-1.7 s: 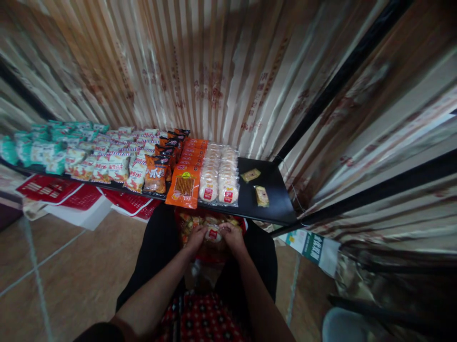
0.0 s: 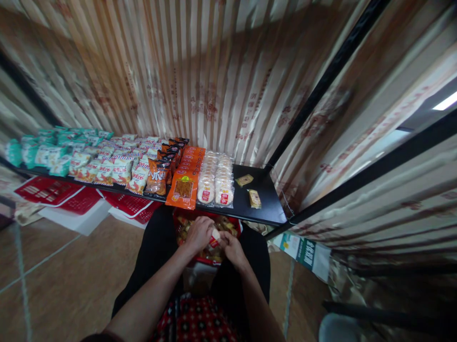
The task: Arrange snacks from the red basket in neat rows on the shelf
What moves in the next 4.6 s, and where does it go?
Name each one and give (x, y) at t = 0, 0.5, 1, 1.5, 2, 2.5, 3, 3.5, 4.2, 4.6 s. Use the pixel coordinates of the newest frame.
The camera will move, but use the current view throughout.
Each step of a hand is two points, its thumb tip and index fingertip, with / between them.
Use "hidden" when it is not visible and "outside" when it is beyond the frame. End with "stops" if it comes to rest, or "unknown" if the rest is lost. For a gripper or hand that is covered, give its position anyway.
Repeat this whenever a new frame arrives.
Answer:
round rice cracker pack with red label: (215, 237) (217, 228) (218, 225) (219, 218) (224, 204) (225, 202) (226, 200) (225, 197) stops
left hand: (210, 229)/(215, 224) (210, 229)/(208, 216) (210, 226)/(210, 215) (211, 218)/(212, 209) (216, 205)/(217, 196) (218, 207)/(218, 194) (218, 205)/(218, 193) (218, 206)/(217, 194) (218, 208)/(221, 199) (218, 209)/(221, 200)
right hand: (215, 238)/(214, 237) (222, 232)/(222, 229) (222, 228)/(221, 226) (223, 224)/(223, 221) (227, 209)/(229, 207) (228, 206)/(230, 206) (230, 205)/(231, 204) (230, 202)/(231, 202) (229, 201)/(233, 199) (230, 202)/(234, 199)

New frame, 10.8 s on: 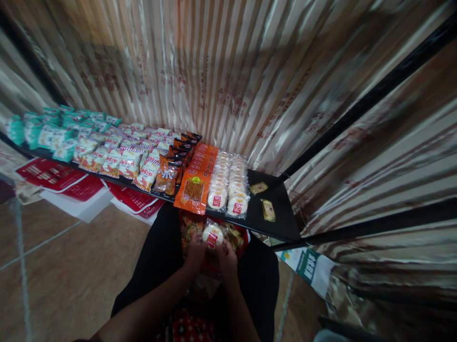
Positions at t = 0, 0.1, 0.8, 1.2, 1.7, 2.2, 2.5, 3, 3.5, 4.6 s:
round rice cracker pack with red label: (213, 237) (213, 235) (219, 214) (217, 209) (217, 205) (218, 205) (218, 204) (217, 202) (218, 199) (217, 197)
left hand: (206, 243)/(205, 235) (206, 241)/(205, 234) (207, 221)/(209, 214) (207, 216)/(209, 208) (209, 214)/(209, 202) (216, 214)/(218, 204) (217, 213)/(218, 202) (218, 210)/(219, 200) (218, 205)/(218, 196) (217, 205)/(220, 197)
right hand: (219, 241)/(217, 238) (219, 240)/(217, 236) (226, 219)/(229, 215) (223, 215)/(228, 209) (222, 214)/(229, 204) (223, 214)/(227, 204) (228, 213)/(228, 203) (234, 203)/(239, 194) stops

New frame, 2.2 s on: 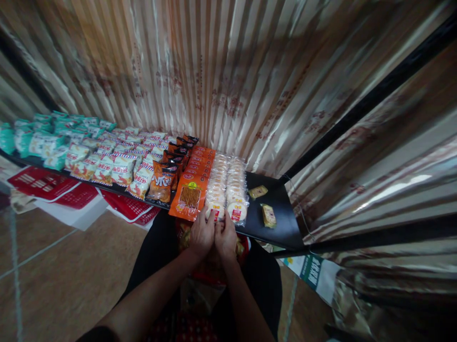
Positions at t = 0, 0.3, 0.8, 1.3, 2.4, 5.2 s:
left hand: (213, 223)/(215, 211) (214, 221)/(215, 209) (215, 218)/(216, 207) (215, 212)/(215, 202) (215, 212)/(217, 204) (198, 249)/(201, 248)
right hand: (220, 222)/(225, 211) (226, 221)/(226, 210) (231, 210)/(237, 200) (231, 210)/(237, 200) (231, 210)/(237, 201) (193, 253)/(195, 248)

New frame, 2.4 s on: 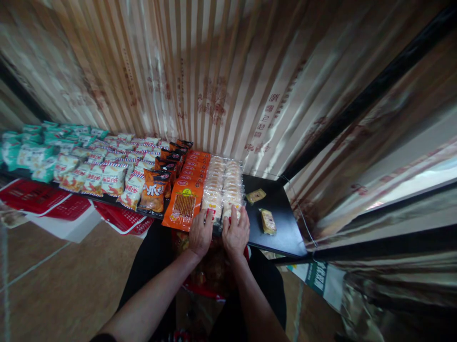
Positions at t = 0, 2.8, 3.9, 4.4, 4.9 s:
left hand: (210, 221)/(212, 211) (195, 259)/(199, 258) (204, 269)/(202, 270) (204, 269)/(203, 272) (200, 274)/(201, 274)
right hand: (227, 218)/(233, 207) (190, 264)/(192, 258) (223, 264)/(221, 257) unknown

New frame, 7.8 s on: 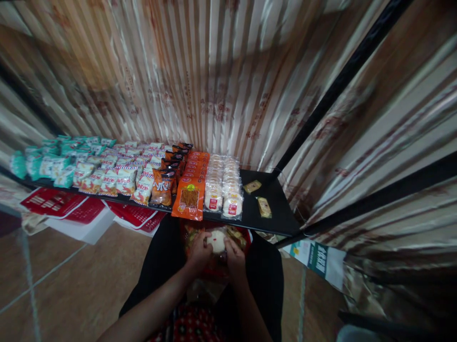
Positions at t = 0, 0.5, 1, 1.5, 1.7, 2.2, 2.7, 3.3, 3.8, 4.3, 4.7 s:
round rice cracker pack with red label: (217, 241) (217, 234) (212, 231) (210, 228) (213, 234) (213, 234) (217, 223) (215, 209) (214, 205) stops
left hand: (208, 247)/(211, 237) (212, 236)/(217, 236) (209, 230)/(215, 232) (210, 233)/(214, 229) (211, 231)/(217, 235) (211, 232)/(214, 235) (210, 226)/(210, 222) (206, 210)/(208, 204) (207, 213)/(208, 203) (216, 213)/(215, 200) (214, 212)/(216, 199)

